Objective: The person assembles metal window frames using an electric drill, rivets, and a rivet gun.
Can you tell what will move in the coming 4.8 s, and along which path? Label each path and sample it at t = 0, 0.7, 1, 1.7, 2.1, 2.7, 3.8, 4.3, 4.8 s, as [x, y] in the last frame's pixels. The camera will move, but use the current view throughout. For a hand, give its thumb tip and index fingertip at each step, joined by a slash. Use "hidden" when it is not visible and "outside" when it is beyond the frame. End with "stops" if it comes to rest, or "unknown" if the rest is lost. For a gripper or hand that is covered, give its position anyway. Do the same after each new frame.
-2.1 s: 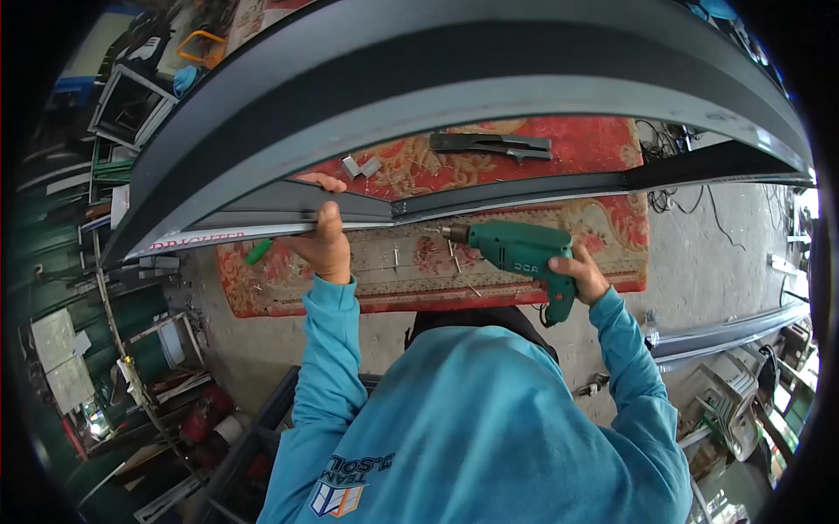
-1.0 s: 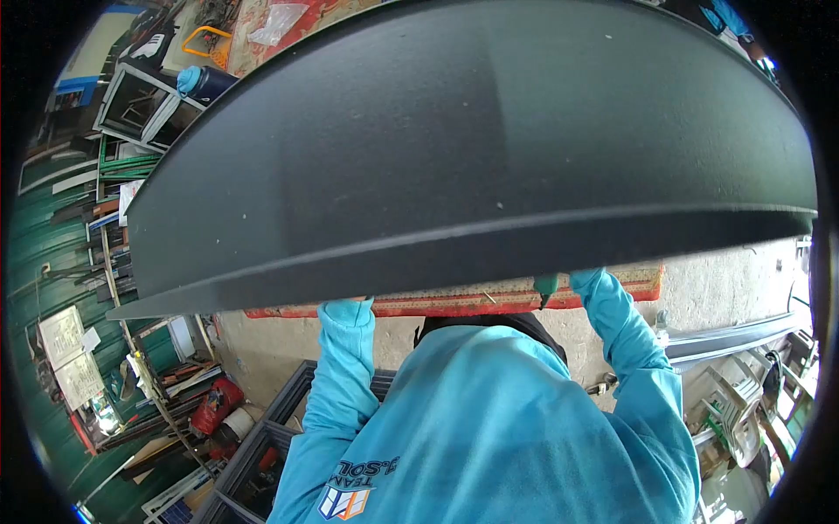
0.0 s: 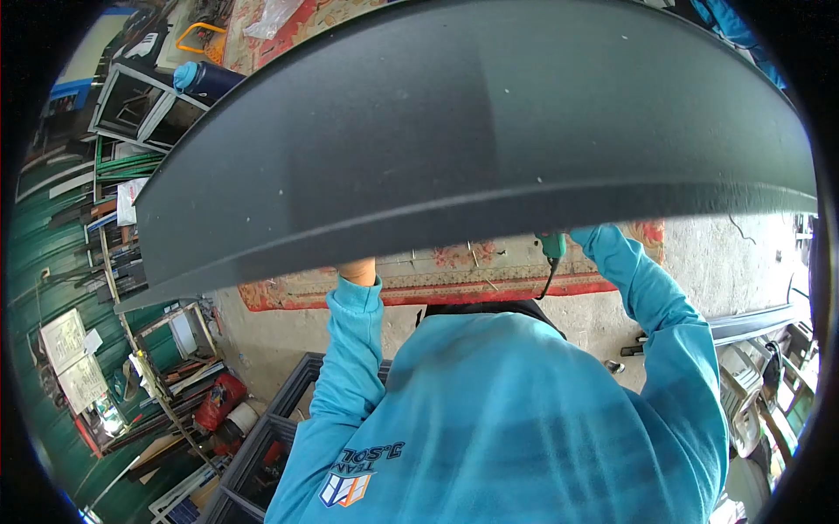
dark gray metal window frame: [459, 138] [449, 117] [445, 110] [546, 117] [528, 136] [570, 225] [579, 306] stops
green electric drill: [551, 242] [488, 196] [489, 200] [594, 246] stops
black hand rivet gun: [511, 139] [511, 139] [511, 139] [511, 139] [508, 139] [504, 139] [495, 125] [471, 130] [488, 53]
left hand: [344, 211]/[316, 199] [344, 206]/[324, 187] [350, 208]/[332, 187] [353, 215]/[336, 192] [368, 233]/[343, 202] [368, 244]/[374, 220] [342, 175]/[346, 156] [355, 137]/[351, 132] [351, 138]/[348, 133]
right hand: [510, 205]/[509, 199] [500, 200]/[499, 190] [504, 205]/[503, 199] [625, 234]/[613, 241] [615, 246]/[630, 230] [537, 175]/[551, 145] [505, 149]/[506, 118] [465, 149]/[472, 138] [504, 82]/[511, 78]

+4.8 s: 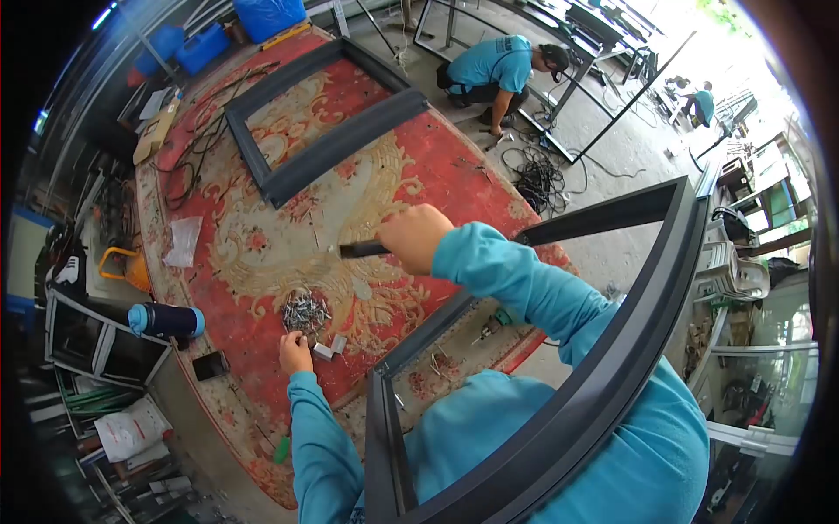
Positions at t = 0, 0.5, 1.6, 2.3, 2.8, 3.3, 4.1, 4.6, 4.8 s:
black hand rivet gun: [380, 246] [387, 289] [411, 325] [367, 318] [357, 297] [357, 316] [361, 319] [364, 319] [376, 315]
small silver rivet: hidden hidden hidden hidden [286, 284] [281, 293] [288, 292] [299, 285] [305, 287]
left hand: [304, 338]/[299, 335] [302, 341]/[296, 334] [315, 331]/[311, 330] [297, 312]/[297, 311] [277, 279]/[276, 266] [270, 292]/[266, 281] [276, 296]/[277, 280] [299, 296]/[292, 271] [313, 305]/[301, 277]
right hand: [399, 259]/[401, 252] [419, 297]/[415, 285] [431, 335]/[417, 323] [400, 337]/[398, 315] [394, 312]/[366, 292] [378, 332]/[363, 311] [393, 349]/[356, 314] [390, 357]/[359, 328] [393, 354]/[366, 328]

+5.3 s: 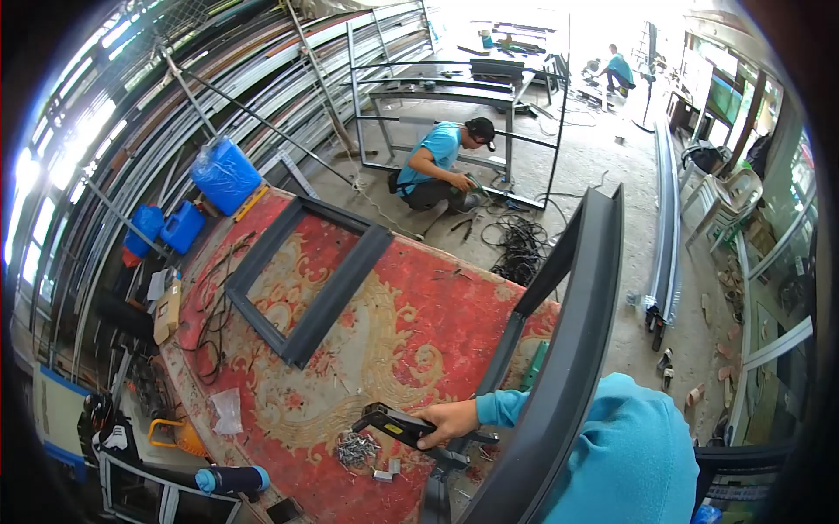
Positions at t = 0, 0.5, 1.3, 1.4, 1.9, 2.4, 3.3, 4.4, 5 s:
dark gray metal window frame: [537, 373] [536, 373] [426, 419] [414, 420] [436, 407] [434, 412] [431, 433] [481, 468] [440, 444]
black hand rivet gun: [409, 430] [426, 447] [479, 452] [482, 456] [484, 469] [486, 473] [500, 484] hidden [511, 497]
small silver rivet: [351, 431] [371, 450] [430, 449] [432, 457] hidden hidden hidden hidden hidden
left hand: [386, 503]/[366, 483] [380, 455]/[351, 445] [420, 502]/[397, 496] [420, 503]/[395, 495] [428, 511]/[400, 501] [422, 513]/[390, 512] [424, 503]/[396, 512] [413, 497]/[388, 511] [421, 502]/[396, 516]
right hand: [420, 448]/[412, 439] [437, 459]/[424, 447] [469, 448]/[473, 442] [467, 450]/[474, 449] [465, 469]/[477, 473] [465, 473]/[474, 477] [465, 484]/[479, 482] [478, 481]/[487, 479] [491, 486]/[494, 479]

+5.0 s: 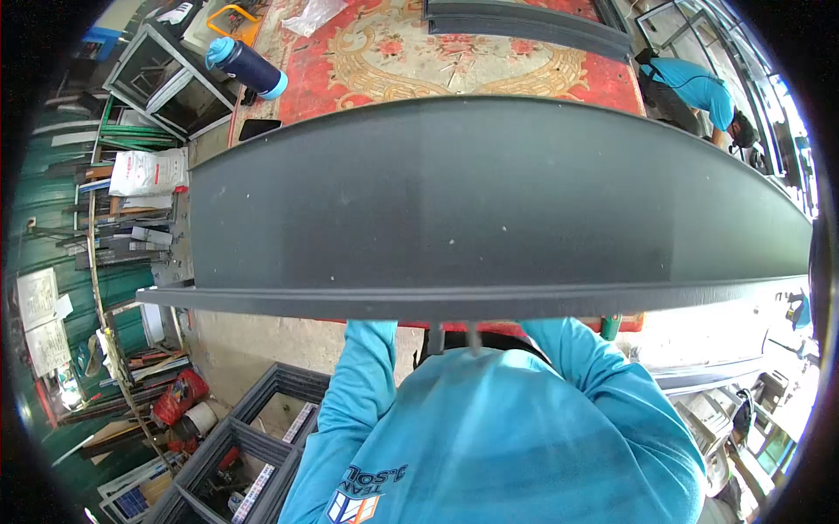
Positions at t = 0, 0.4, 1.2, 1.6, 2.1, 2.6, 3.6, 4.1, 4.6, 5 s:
dark gray metal window frame: [478, 210] [481, 244] [490, 185] [484, 198] [478, 196] [533, 183] [601, 253] [565, 464] [522, 406] [462, 250]
black hand rivet gun: [452, 335] [451, 328] [450, 312] [463, 318] [444, 322] [448, 283] [459, 168] stops
left hand: [386, 234]/[348, 219] [391, 225]/[357, 208] [390, 232]/[363, 212] [378, 231]/[352, 219] [374, 242]/[345, 231] [383, 230]/[362, 210] [338, 263]/[368, 238] [318, 381]/[374, 362] [298, 345]/[303, 267] [251, 311]/[224, 236]
right hand: [448, 301]/[453, 297] [446, 300]/[451, 290] [431, 294]/[438, 286] [452, 269]/[454, 284] [435, 283]/[441, 268] [443, 189]/[457, 170] [769, 290]/[764, 261] unknown

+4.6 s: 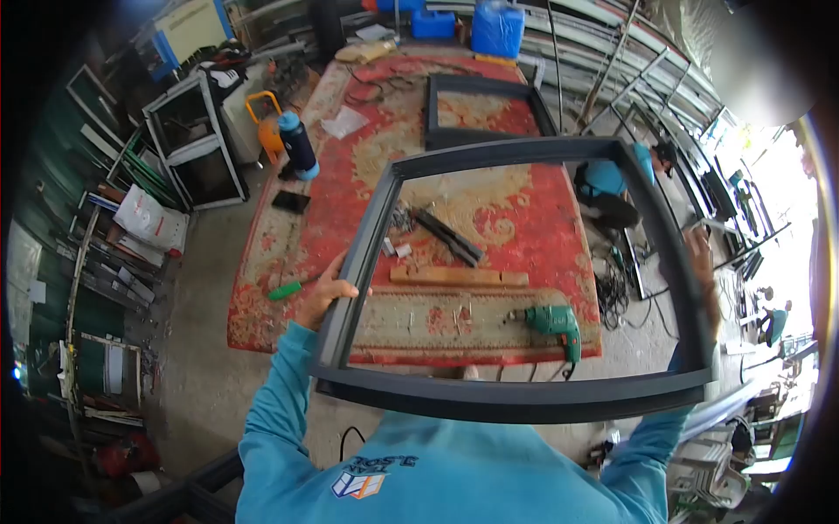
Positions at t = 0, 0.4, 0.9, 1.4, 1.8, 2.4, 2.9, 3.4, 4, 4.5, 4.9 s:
dark gray metal window frame: [518, 275] [474, 211] [462, 198] [471, 171] [452, 158] [432, 193] [439, 222] [444, 234] [443, 260] [406, 264] [410, 271]
left hand: [356, 294]/[362, 255] [330, 259]/[317, 216] [312, 269]/[301, 221] [271, 217]/[285, 198] [245, 236]/[257, 226] [255, 239]/[263, 237] [266, 249]/[276, 250] [268, 255]/[280, 259] [282, 253]/[290, 254] [279, 266]/[291, 278] [285, 274]/[298, 287]
right hand: [713, 281]/[696, 235] [611, 261]/[609, 254] [596, 268]/[595, 245] [576, 230]/[582, 203] [562, 228]/[572, 209] [568, 237]/[569, 224] [575, 252]/[572, 241] [570, 257]/[570, 251] [558, 264]/[558, 262] [558, 268]/[554, 275] [563, 264]/[557, 270]

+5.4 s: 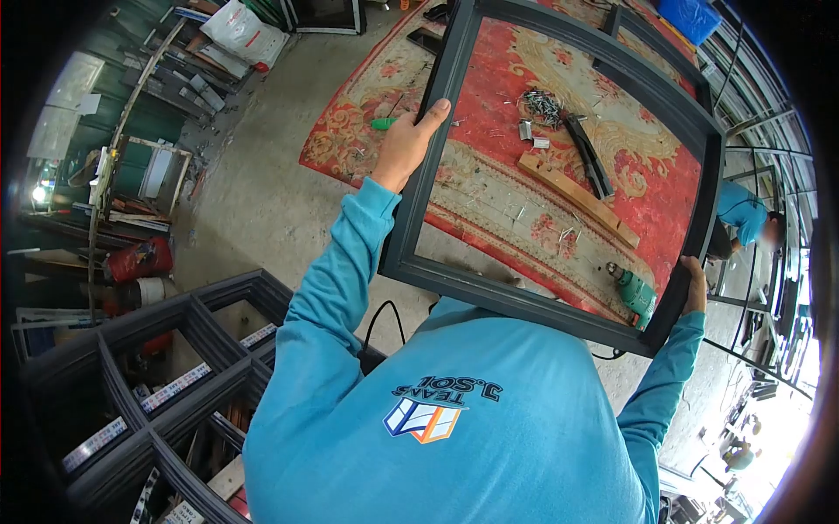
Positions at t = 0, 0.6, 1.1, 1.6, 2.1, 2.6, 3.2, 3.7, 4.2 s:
dark gray metal window frame: [564, 170] [573, 164] [570, 155] [588, 160] [638, 157] [692, 110] [676, 70] [669, 67] [677, 67]
left hand: [444, 102]/[439, 133] [447, 108]/[439, 135] [408, 116]/[412, 138] [438, 158]/[428, 152] [512, 146]/[505, 128] [613, 71]/[604, 66] [621, 32]/[613, 37] [612, 23]/[612, 33] [613, 36]/[609, 40]
right hand: [689, 259]/[681, 259] [689, 264]/[682, 265] [701, 255]/[691, 255] [671, 284]/[675, 275] [674, 288]/[687, 272] [726, 206]/[729, 202] [723, 144]/[724, 142] [721, 127]/[721, 135] [723, 140]/[717, 144]

